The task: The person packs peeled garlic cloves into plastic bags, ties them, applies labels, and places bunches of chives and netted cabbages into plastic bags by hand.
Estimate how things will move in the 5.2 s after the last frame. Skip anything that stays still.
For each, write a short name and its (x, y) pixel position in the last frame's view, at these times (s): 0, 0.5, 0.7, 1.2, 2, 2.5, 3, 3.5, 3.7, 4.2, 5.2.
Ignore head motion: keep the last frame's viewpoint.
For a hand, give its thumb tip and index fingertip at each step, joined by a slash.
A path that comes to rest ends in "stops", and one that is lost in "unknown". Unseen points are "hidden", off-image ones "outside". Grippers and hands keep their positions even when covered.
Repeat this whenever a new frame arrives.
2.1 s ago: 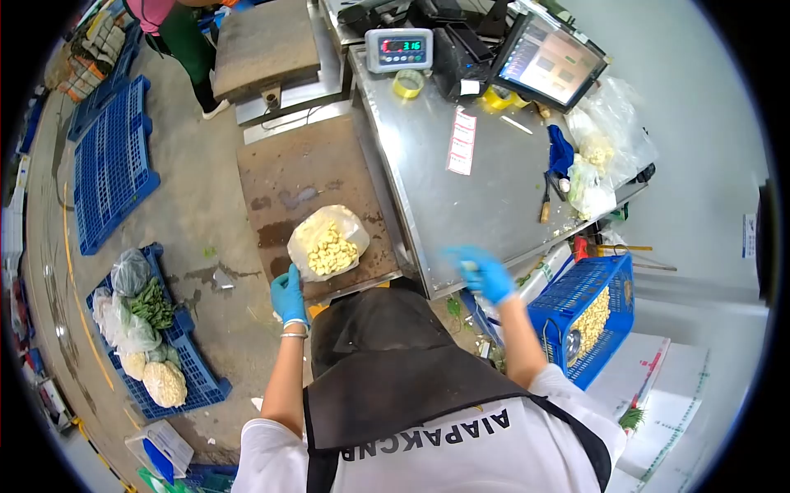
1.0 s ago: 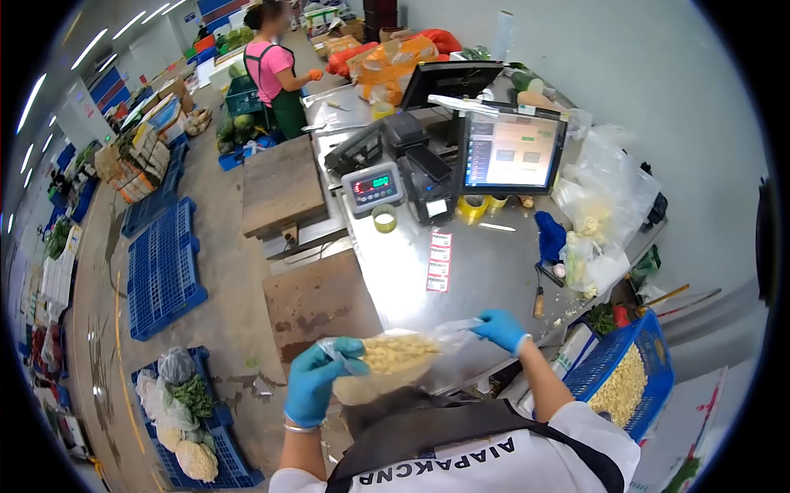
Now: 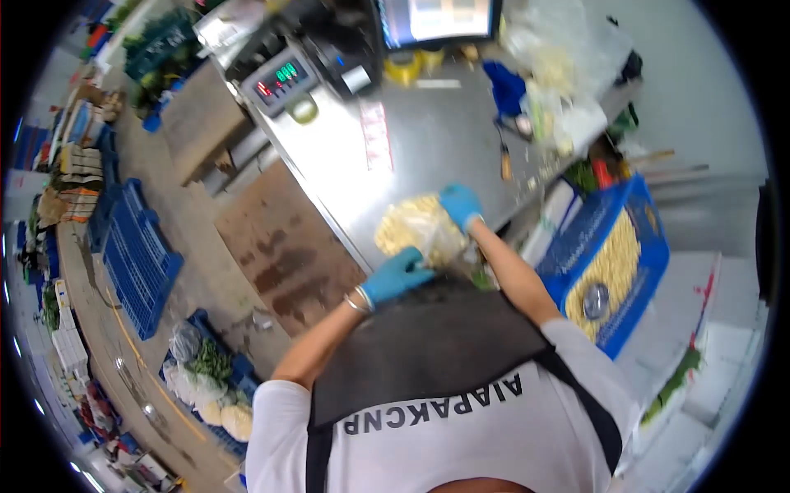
clear plastic bag of peeled garlic: (420, 229) (414, 231) (420, 231) (413, 227) (418, 236) (418, 236) (418, 236) (418, 236) (418, 236) (412, 238) (226, 424)
strip of red and white labels: (377, 136) (377, 136) (377, 136) (377, 136) (377, 136) (380, 138) (380, 166) (381, 155) stops
red and white barcode sticker: (372, 111) (372, 111) (372, 111) (372, 111) (372, 111) (376, 107) (380, 127) (434, 136) (401, 181) (293, 316) (216, 426)
red and white barcode sticker: (375, 128) (375, 128) (375, 128) (375, 128) (375, 128) (376, 125) (383, 153) (367, 144) stops
left hand: (430, 273)/(419, 267) (421, 267)/(411, 268) (379, 235)/(390, 228) (439, 265)/(430, 258) (358, 140)/(346, 144) (380, 126)/(377, 122) (381, 141)/(379, 134) (363, 156)/(348, 167) (403, 215)/(391, 238) (431, 257)/(439, 264) (207, 436)/(215, 428)
right hand: (444, 196)/(445, 194) (435, 193)/(437, 189) (448, 205)/(444, 210) (440, 204)/(438, 201) (428, 142)/(424, 134) (381, 107)/(382, 101) (380, 129)/(383, 125) (443, 141)/(441, 141) (417, 192)/(407, 185) (383, 229)/(368, 204) (358, 351)/(364, 323)

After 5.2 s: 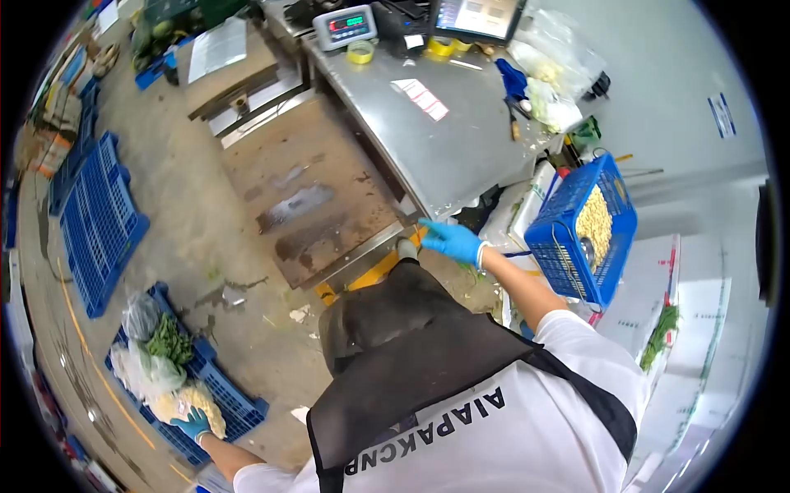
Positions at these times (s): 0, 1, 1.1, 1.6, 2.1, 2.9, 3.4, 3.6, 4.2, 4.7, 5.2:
clear plastic bag of peeled garlic: (197, 404) (218, 392) stops
clear plastic bag for peeled garlic: hidden hidden hidden (485, 255) (529, 240) (583, 215) (596, 219) (575, 220) (611, 204) (610, 207) (616, 208)
left hand: (173, 419)/(182, 411) (487, 196)/(486, 186) (484, 196)/(486, 185) (485, 196)/(486, 185) (536, 236)/(530, 234) (561, 216)/(576, 177) (603, 192)/(595, 177) (576, 182)/(579, 168) (604, 203)/(599, 195) (605, 216)/(598, 216) (610, 200)/(605, 198)
right hand: (424, 245)/(424, 222) (446, 237)/(443, 230) (447, 220)/(447, 216) (496, 272)/(496, 273) (526, 274)/(529, 269) (600, 209)/(598, 215) (595, 242)/(593, 231) (608, 233)/(607, 233) (572, 240)/(564, 243) (605, 221)/(610, 215) (585, 258)/(581, 251)

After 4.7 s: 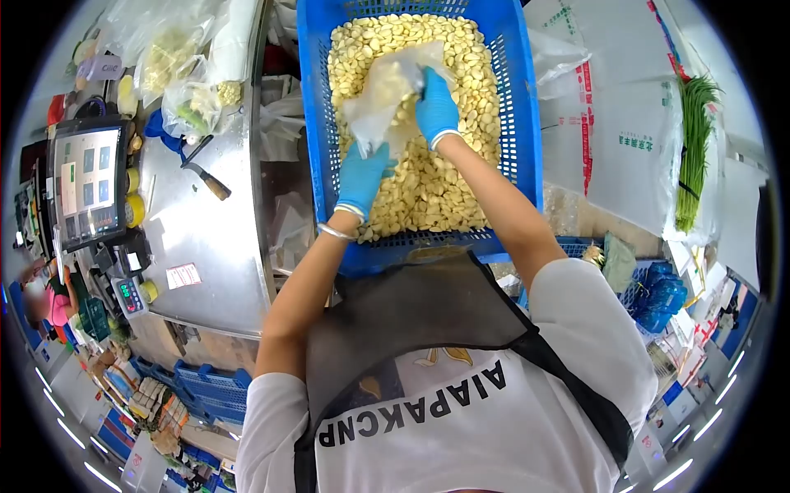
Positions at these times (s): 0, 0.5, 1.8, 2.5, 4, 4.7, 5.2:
clear plastic bag for peeled garlic: (389, 94) (386, 108) (377, 115) (237, 438) (228, 369) (234, 365) (238, 374)
small steel bowl: hidden (436, 161) (453, 153) stops
left hand: (386, 144)/(384, 143) (344, 139)/(340, 138) (334, 146)/(345, 131) (238, 467)/(248, 464) (247, 375)/(247, 372) (233, 364)/(247, 374) (260, 381)/(259, 379)
right hand: (425, 97)/(424, 71) (459, 163)/(448, 150) (414, 93)/(418, 87) (214, 397)/(234, 397) (250, 357)/(252, 351) (238, 352)/(238, 353) (251, 356)/(253, 355)

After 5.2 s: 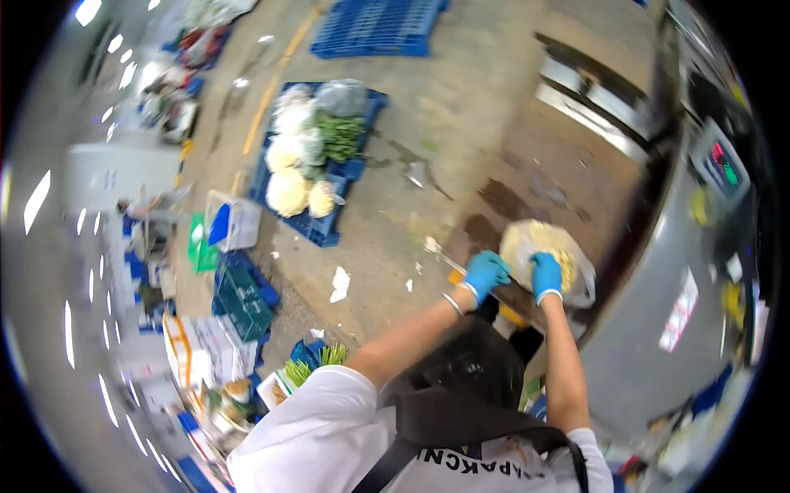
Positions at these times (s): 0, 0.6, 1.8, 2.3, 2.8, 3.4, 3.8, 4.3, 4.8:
clear plastic bag for peeled garlic: (546, 259) (546, 261) (569, 270) (569, 271) (565, 280) (558, 288) (578, 333) (612, 478) (611, 440)
handful of peeled garlic cloves: hidden hidden (533, 251) (538, 264) (554, 307) outside hidden hidden hidden
left hand: (502, 266)/(505, 264) (511, 259)/(508, 245) (532, 278)/(531, 278) (518, 275)/(508, 282) (505, 273)/(487, 283) (553, 279)/(522, 266) (548, 310)/(562, 300) outside/(649, 459) (621, 455)/(639, 442)
right hand: (537, 260)/(533, 258) (526, 263)/(528, 253) (530, 251)/(540, 243) (528, 269)/(536, 256) (539, 315)/(545, 301) outside (631, 466)/(642, 458) (628, 479)/(630, 465) (613, 471)/(616, 460)

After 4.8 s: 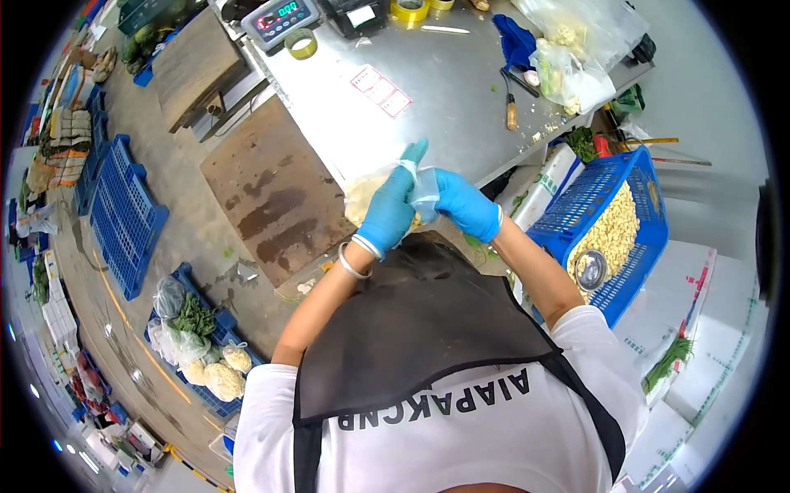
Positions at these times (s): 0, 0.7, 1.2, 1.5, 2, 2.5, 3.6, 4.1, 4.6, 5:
clear plastic bag for peeled garlic: (383, 200) (401, 188) (411, 189) (403, 184) (403, 183) (406, 178) (406, 178) (406, 178) (400, 189) (356, 226)
strip of red and white labels: (380, 91) (380, 91) (380, 91) (380, 91) (380, 91) (375, 104) (410, 133) (360, 123) stops
red and white barcode sticker: (365, 79) (365, 79) (365, 79) (365, 79) (365, 79) (367, 87) (410, 96) (413, 83) (372, 139) (331, 204)
left hand: (418, 184)/(421, 157) (403, 235)/(393, 232) (417, 181)/(414, 144) (435, 227)/(425, 220) (384, 190)/(384, 190) (368, 109)/(370, 118) (410, 110)/(408, 102) (391, 157)/(366, 166) (416, 215)/(420, 230) (302, 260)/(323, 266)
right hand: (424, 197)/(413, 192) (420, 138)/(422, 131) (422, 168)/(408, 158) (430, 154)/(429, 152) (411, 150)/(408, 146) (378, 92)/(382, 81) (416, 97)/(419, 97) (432, 87)/(432, 84) (386, 196)/(368, 170) (397, 107)/(398, 84)

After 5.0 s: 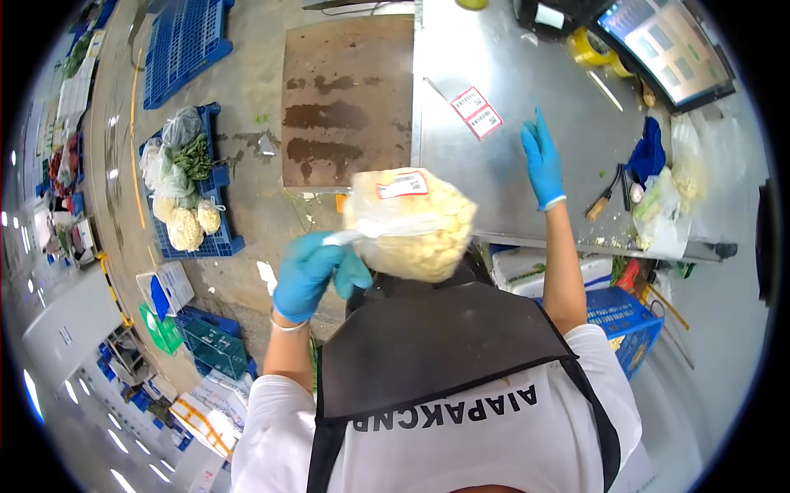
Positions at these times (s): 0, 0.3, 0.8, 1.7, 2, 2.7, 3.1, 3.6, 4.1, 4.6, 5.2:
clear plastic bag for peeled garlic: (410, 224) (326, 165) (333, 157) (333, 157) (325, 157) (146, 213) (146, 214) hidden hidden hidden hidden
empty clear plastic bag: hidden hidden hidden hidden hidden hidden hidden hidden (461, 211) (469, 280) (480, 319)
red and white barcode sticker: (402, 185) (335, 151) (335, 141) (335, 141) (335, 141) hidden hidden hidden hidden hidden hidden
left hand: (340, 240)/(358, 258) (327, 175)/(338, 188) (325, 230)/(329, 239) (229, 183)/(244, 189) (321, 184)/(328, 177) (143, 220)/(144, 213) (209, 141)/(219, 139) (475, 235)/(469, 224) (479, 224)/(475, 218) (477, 227)/(474, 217) (467, 313)/(471, 311)
right hand: (526, 134)/(542, 112) (489, 170)/(498, 145) (433, 213)/(439, 208) (408, 200)/(425, 214) (428, 210)/(425, 194) (402, 199)/(418, 214) (404, 199)/(420, 218) (473, 286)/(475, 282) (450, 225)/(456, 221) (456, 308)/(456, 307) (456, 356)/(469, 351)

